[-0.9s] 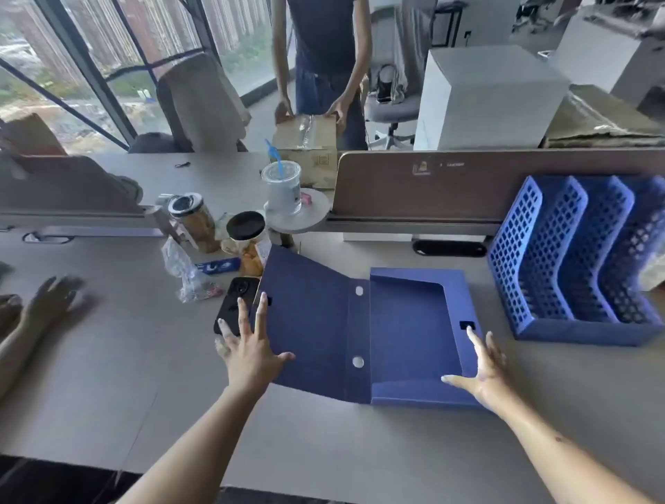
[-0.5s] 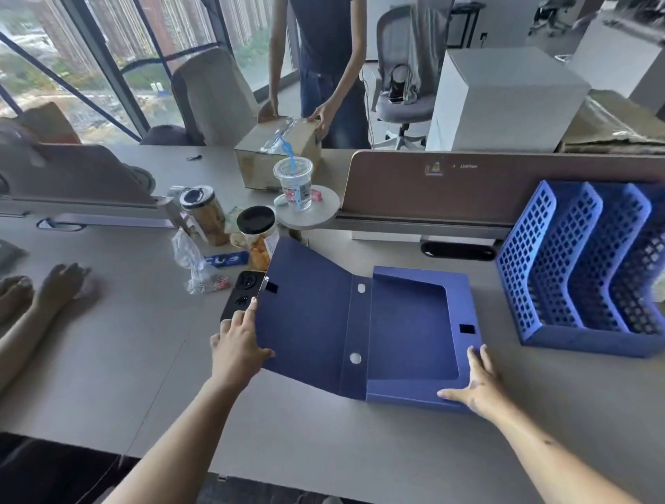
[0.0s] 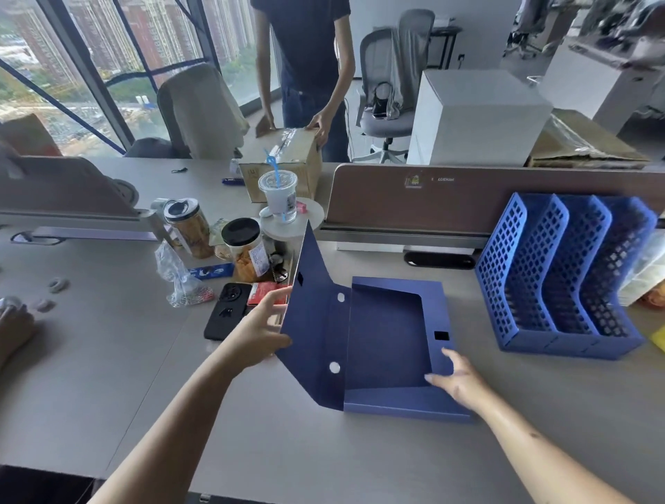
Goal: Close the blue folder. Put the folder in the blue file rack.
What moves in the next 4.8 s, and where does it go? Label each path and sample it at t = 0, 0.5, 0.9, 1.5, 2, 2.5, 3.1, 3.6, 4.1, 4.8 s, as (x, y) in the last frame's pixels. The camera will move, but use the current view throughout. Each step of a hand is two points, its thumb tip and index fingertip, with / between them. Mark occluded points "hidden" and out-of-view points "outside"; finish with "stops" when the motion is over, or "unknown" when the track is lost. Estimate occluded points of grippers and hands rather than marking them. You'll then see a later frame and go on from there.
blue box folder: (372, 341) (391, 340) (400, 338) (407, 346) (410, 350) (406, 351) (405, 351) (418, 307) (518, 291) (615, 269)
left hand: (289, 342)/(298, 291) (381, 342)/(372, 299) (380, 346)/(357, 302) (391, 357)/(356, 316) (394, 360)/(362, 316) (394, 361)/(362, 317) (395, 363)/(363, 317) (401, 333)/(370, 282) (486, 327)/(462, 250) outside/(592, 183)
right hand: (426, 378)/(440, 350) (398, 299)/(400, 288) (439, 327)/(445, 299) (460, 355)/(457, 333) (455, 364)/(460, 339) (460, 369)/(454, 339) (450, 360)/(463, 349) (474, 300)/(489, 314) (576, 298)/(600, 282) (638, 276)/outside

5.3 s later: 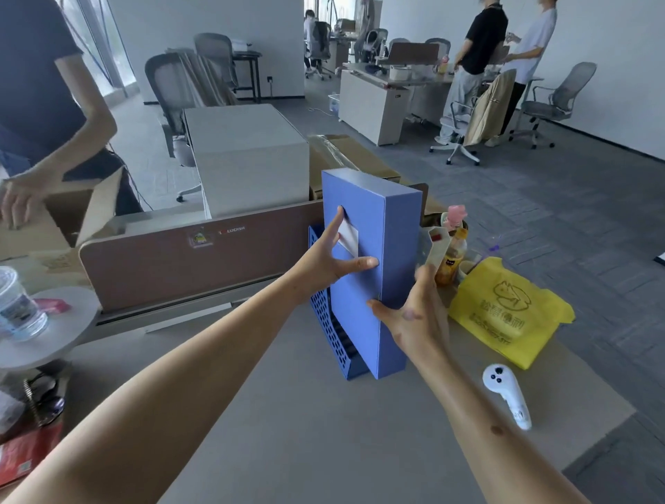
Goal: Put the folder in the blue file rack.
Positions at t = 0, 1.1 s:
blue box folder: (370, 270) (353, 273)
left hand: (380, 262)/(342, 205) (358, 310)/(332, 248)
right hand: (369, 298)/(406, 280) (351, 333)/(375, 321)

